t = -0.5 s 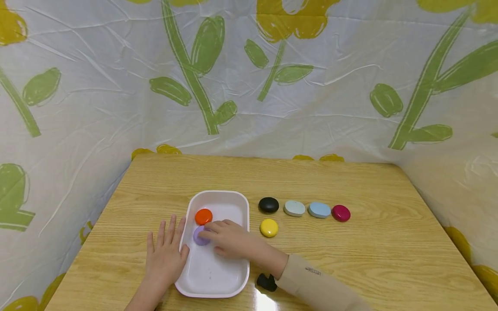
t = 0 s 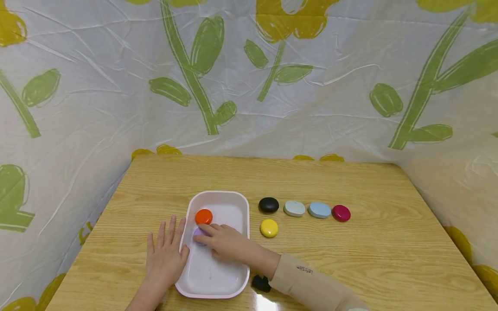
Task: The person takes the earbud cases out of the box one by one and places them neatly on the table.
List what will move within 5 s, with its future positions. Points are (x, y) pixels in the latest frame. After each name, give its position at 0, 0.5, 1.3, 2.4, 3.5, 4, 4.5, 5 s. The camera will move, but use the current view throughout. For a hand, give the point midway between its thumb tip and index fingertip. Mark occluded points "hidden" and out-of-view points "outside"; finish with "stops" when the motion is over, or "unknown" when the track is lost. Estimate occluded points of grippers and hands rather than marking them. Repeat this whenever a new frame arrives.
purple earbud case: (202, 235) (206, 234) (227, 219) (291, 228) hidden (293, 230) stops
right hand: (211, 244) (211, 246) (231, 224) (293, 228) (269, 209) (227, 216) (212, 227) (209, 229)

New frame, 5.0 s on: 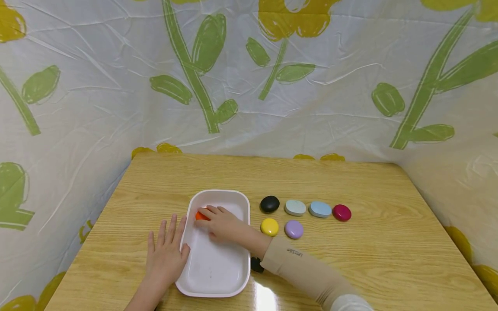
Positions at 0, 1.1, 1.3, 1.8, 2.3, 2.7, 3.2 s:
orange earbud case: (203, 216) (208, 221) (213, 216) (254, 206) (297, 213) (315, 223) (319, 230)
right hand: (210, 228) (211, 230) (216, 225) (257, 216) (297, 220) (315, 229) (320, 235)

